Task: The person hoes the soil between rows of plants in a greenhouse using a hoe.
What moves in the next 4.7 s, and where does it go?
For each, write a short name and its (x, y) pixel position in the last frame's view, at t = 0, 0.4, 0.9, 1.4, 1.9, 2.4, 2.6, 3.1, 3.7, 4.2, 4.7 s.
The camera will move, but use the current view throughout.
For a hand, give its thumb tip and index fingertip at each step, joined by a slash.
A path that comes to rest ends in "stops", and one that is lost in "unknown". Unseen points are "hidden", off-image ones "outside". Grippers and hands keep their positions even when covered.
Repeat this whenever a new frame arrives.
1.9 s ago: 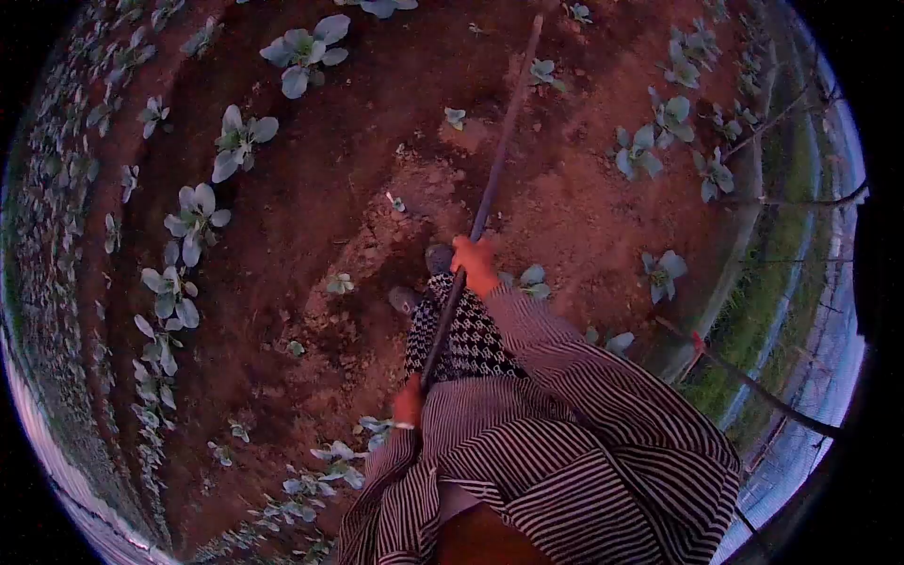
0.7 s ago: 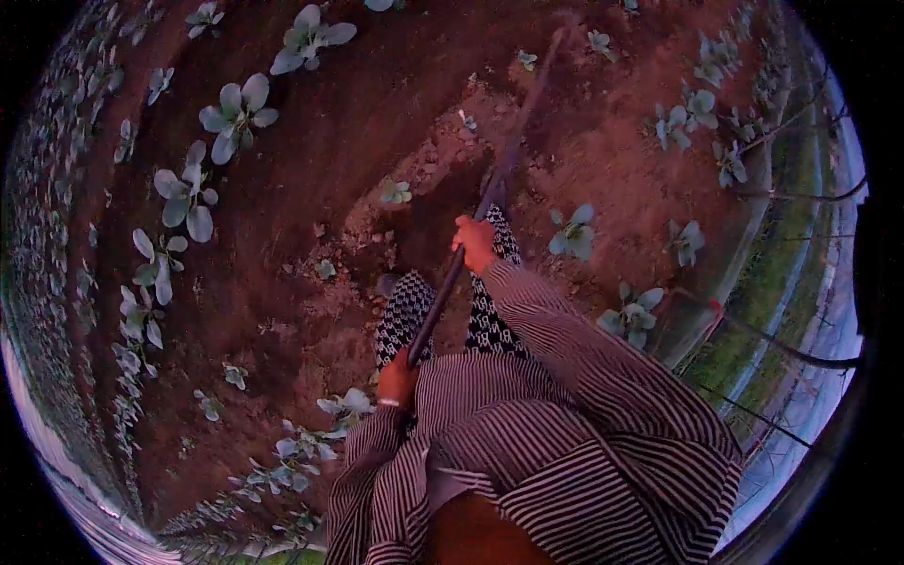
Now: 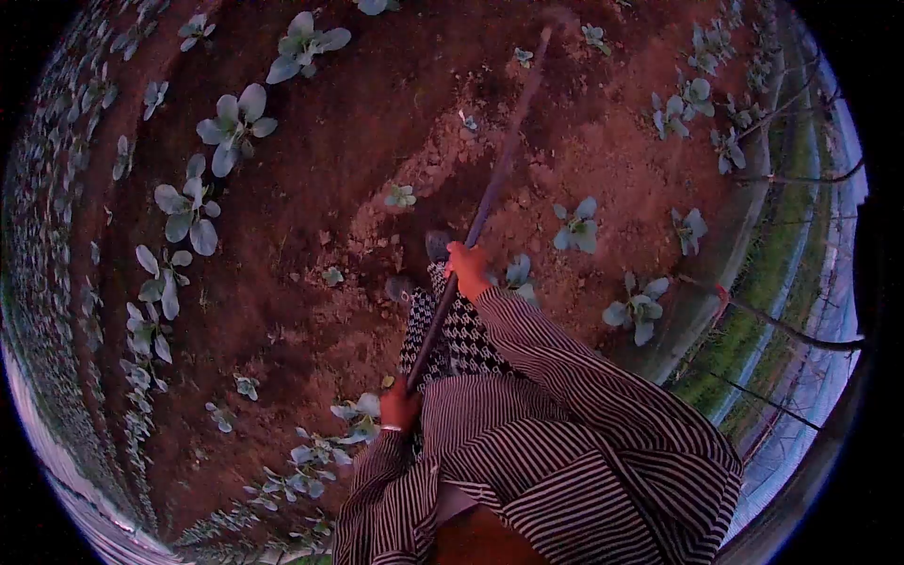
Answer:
long-handled hoe: (486, 208) (461, 254) (442, 248) (376, 325) (357, 346) (357, 359) (359, 360) (310, 388) (296, 403) (300, 414) (306, 406)
left hand: (418, 397)/(408, 385) (407, 436)/(398, 428) (398, 401)/(390, 389) (318, 442)/(315, 431) (312, 465)/(303, 453) (325, 475)/(318, 467) (317, 472)/(310, 462) (298, 482)/(295, 475) (288, 484)/(285, 476) (281, 497)/(279, 490) (286, 483)/(286, 478)
right hand: (451, 245)/(455, 254) (431, 285)/(434, 293) (424, 254)/(426, 261) (355, 335)/(362, 332) (330, 371)/(335, 372) (343, 375)/(347, 382) (337, 378)/(344, 384) (295, 409)/(299, 412) (292, 409)/(296, 411) (288, 428)/(290, 433) (300, 415)/(302, 414)

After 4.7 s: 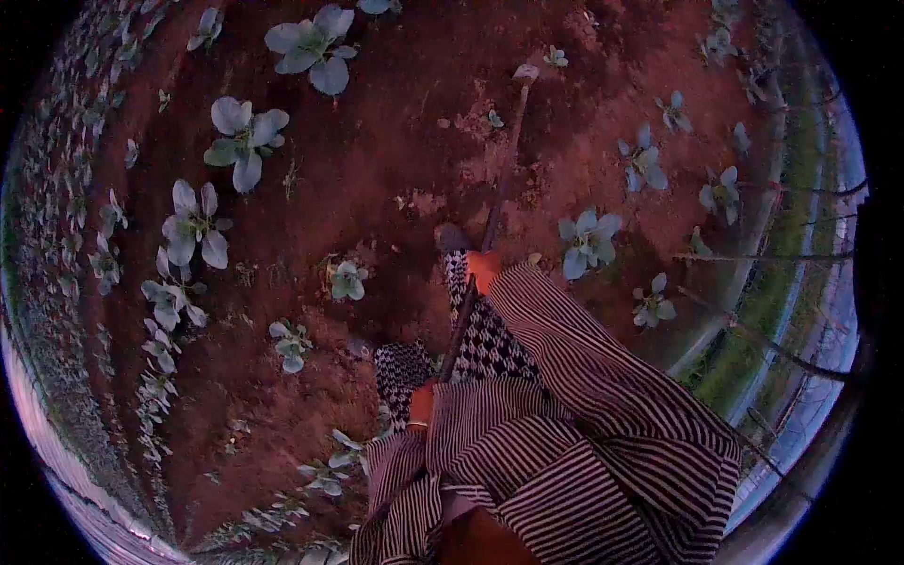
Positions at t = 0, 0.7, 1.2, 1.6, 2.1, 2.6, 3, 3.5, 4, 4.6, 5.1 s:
long-handled hoe: (493, 226) (423, 321) (381, 343) (396, 314) (388, 342) (352, 376) (306, 427) (302, 401) (316, 409) (307, 417) (280, 441)
left hand: (436, 383)/(433, 376) (363, 443)/(361, 436) (346, 476)/(339, 469) (357, 449)/(349, 440) (340, 474)/(333, 464) (324, 488)/(318, 479) (290, 509)/(287, 501) (297, 487)/(291, 477) (302, 496)/(297, 489) (291, 496)/(290, 490) (278, 507)/(276, 501)
right hand: (473, 251)/(474, 253) (408, 325)/(405, 324) (367, 364)/(369, 368) (380, 329)/(383, 335) (363, 360)/(373, 371) (330, 393)/(337, 399) (309, 422)/(312, 422) (298, 406)/(300, 406) (306, 423)/(307, 423) (295, 429)/(299, 432) (282, 442)/(280, 440)

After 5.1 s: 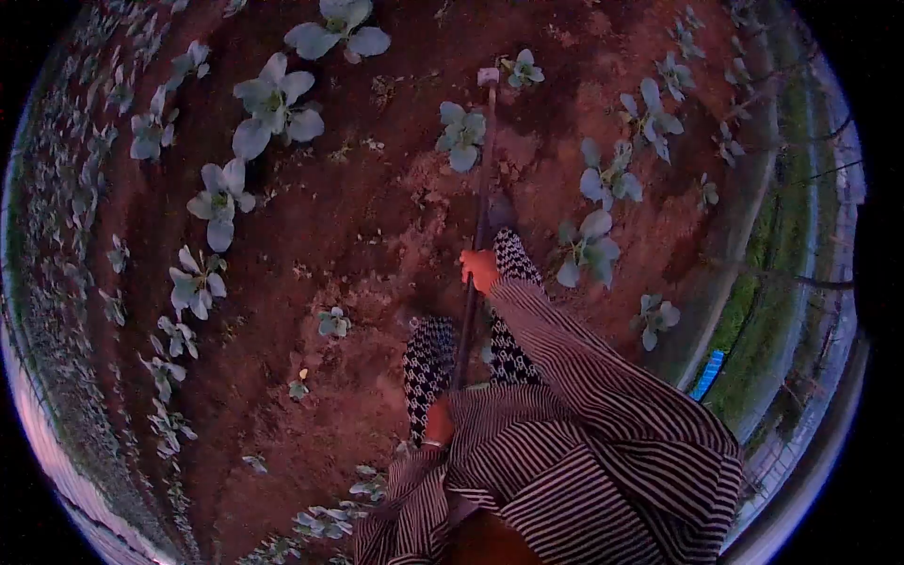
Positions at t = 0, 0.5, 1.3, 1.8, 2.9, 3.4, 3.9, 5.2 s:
long-handled hoe: (480, 233) (475, 221) (495, 168) (448, 193) (481, 227) (453, 266) (391, 369) (376, 393)
left hand: (452, 404)/(447, 392) (438, 410)/(432, 395) (471, 342)/(460, 331) (444, 397)/(429, 386) (458, 385)/(447, 376) (418, 421)/(410, 412) (385, 485)/(381, 478) (360, 484)/(352, 476)
right hand: (473, 249)/(464, 252) (451, 252)/(454, 258) (478, 187)/(475, 186) (430, 234)/(433, 241) (466, 243)/(468, 248) (432, 286)/(435, 291) (387, 372)/(387, 377) (360, 402)/(366, 408)

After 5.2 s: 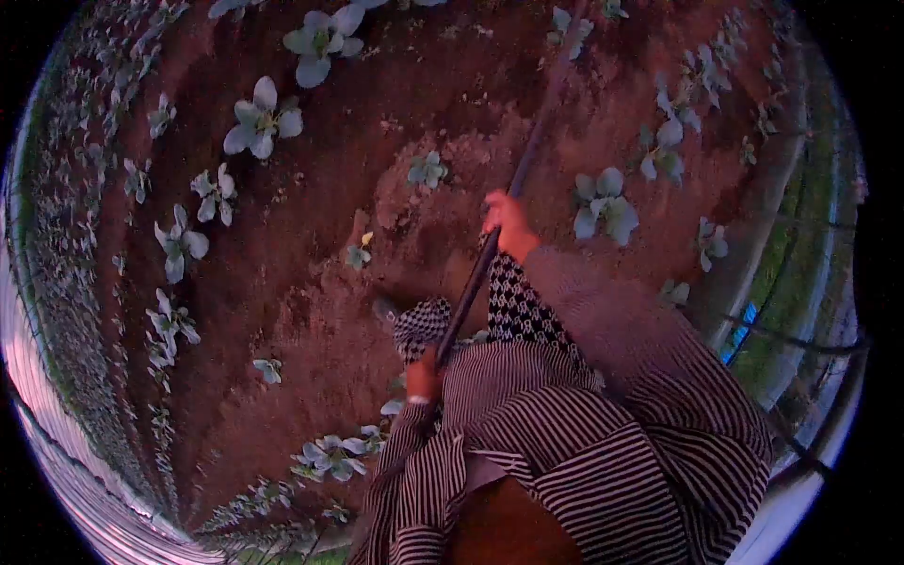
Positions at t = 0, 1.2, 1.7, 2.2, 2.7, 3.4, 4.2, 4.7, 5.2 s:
long-handled hoe: (518, 181) (404, 285) (406, 285) (357, 331) (317, 360) (319, 344) (321, 361) (265, 415) (278, 424)
left hand: (444, 365)/(433, 352) (374, 422)/(367, 410) (363, 426)/(356, 417) (327, 432)/(321, 422) (319, 453)/(314, 441) (318, 439)/(314, 431) (312, 447)/(308, 437) (271, 469)/(268, 460) (271, 490)/(269, 483)
right hand: (492, 195)/(498, 207) (397, 294)/(396, 295) (388, 301)/(391, 306) (353, 329)/(357, 334) (314, 367)/(318, 372) (312, 351)/(313, 352) (329, 357)/(326, 353) (261, 412)/(263, 411) (279, 427)/(281, 429)

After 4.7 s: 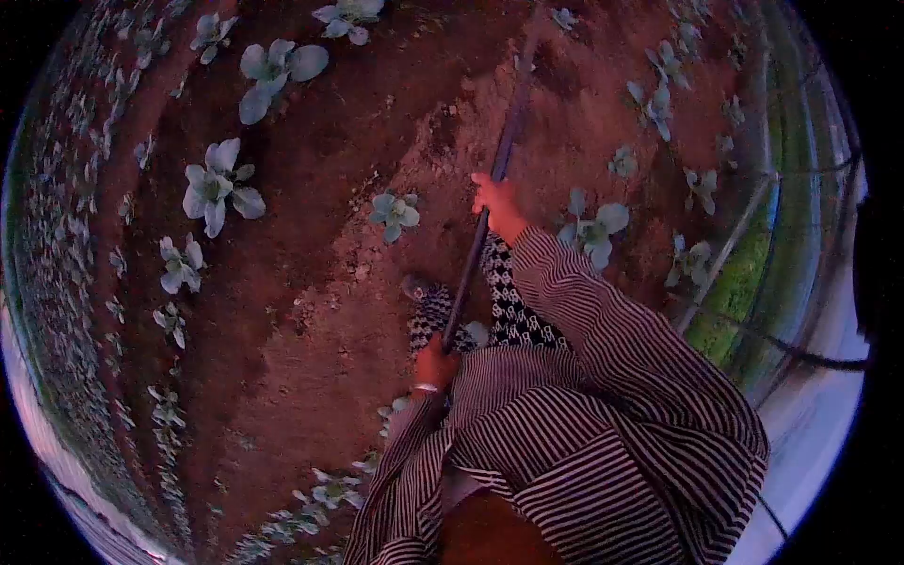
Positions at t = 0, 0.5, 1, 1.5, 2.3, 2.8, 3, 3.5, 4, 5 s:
long-handled hoe: (500, 167) (463, 256) (483, 215) (462, 247) (357, 385) (360, 339) (360, 377) (369, 339) (326, 400) (302, 410)
left hand: (455, 354)/(444, 340) (434, 428)/(423, 419) (466, 378)/(453, 376) (410, 421)/(405, 416) (327, 498)/(322, 486) (337, 469)/(330, 455) (327, 499)/(320, 486) (353, 459)/(348, 447) (322, 489)/(316, 480) (313, 504)/(311, 498)
right hand: (478, 179)/(477, 184) (448, 283)/(450, 288) (463, 229)/(468, 237) (441, 264)/(451, 275) (350, 388)/(352, 391) (358, 348)/(361, 351) (351, 385)/(355, 392) (371, 333)/(374, 338) (314, 409)/(320, 413) (301, 416)/(306, 422)

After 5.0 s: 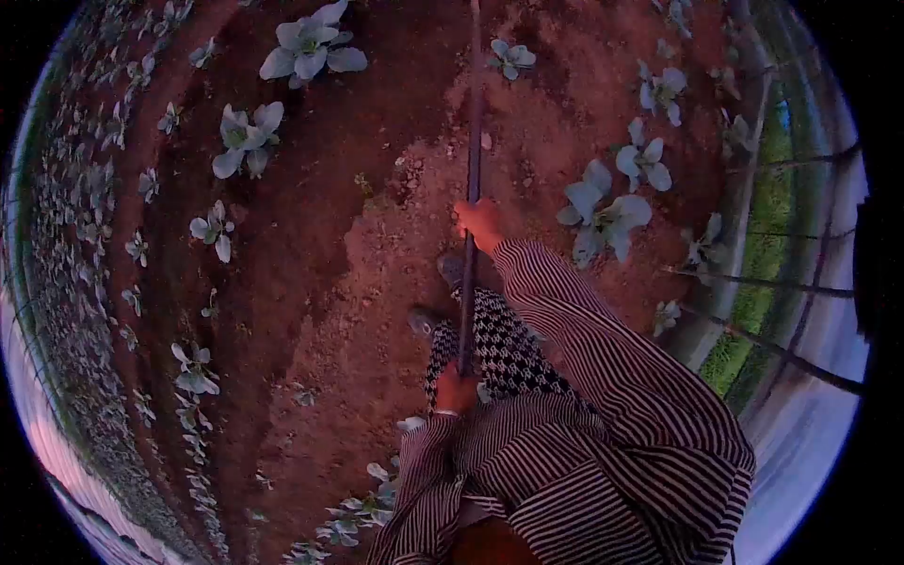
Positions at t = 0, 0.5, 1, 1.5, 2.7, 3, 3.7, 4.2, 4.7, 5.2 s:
long-handled hoe: (473, 184) (465, 238) (414, 315) (401, 353) (378, 374) (378, 359) (389, 327) (421, 310) (461, 299) (466, 280)
left hand: (474, 375)/(465, 369) (434, 429)/(424, 419) (402, 439)/(395, 425) (376, 436)/(371, 429) (370, 433)/(365, 432) (365, 428)/(359, 427) (363, 390)/(357, 386) (367, 389)/(361, 383) (404, 379)/(399, 368) (454, 346)/(446, 338)
right hand: (461, 211)/(465, 221) (439, 284)/(442, 290) (411, 311)/(414, 317) (390, 351)/(398, 356) (382, 330)/(390, 334) (393, 326)/(386, 316) (393, 307)/(395, 300) (406, 310)/(412, 317) (445, 302)/(450, 308) (456, 292)/(457, 298)

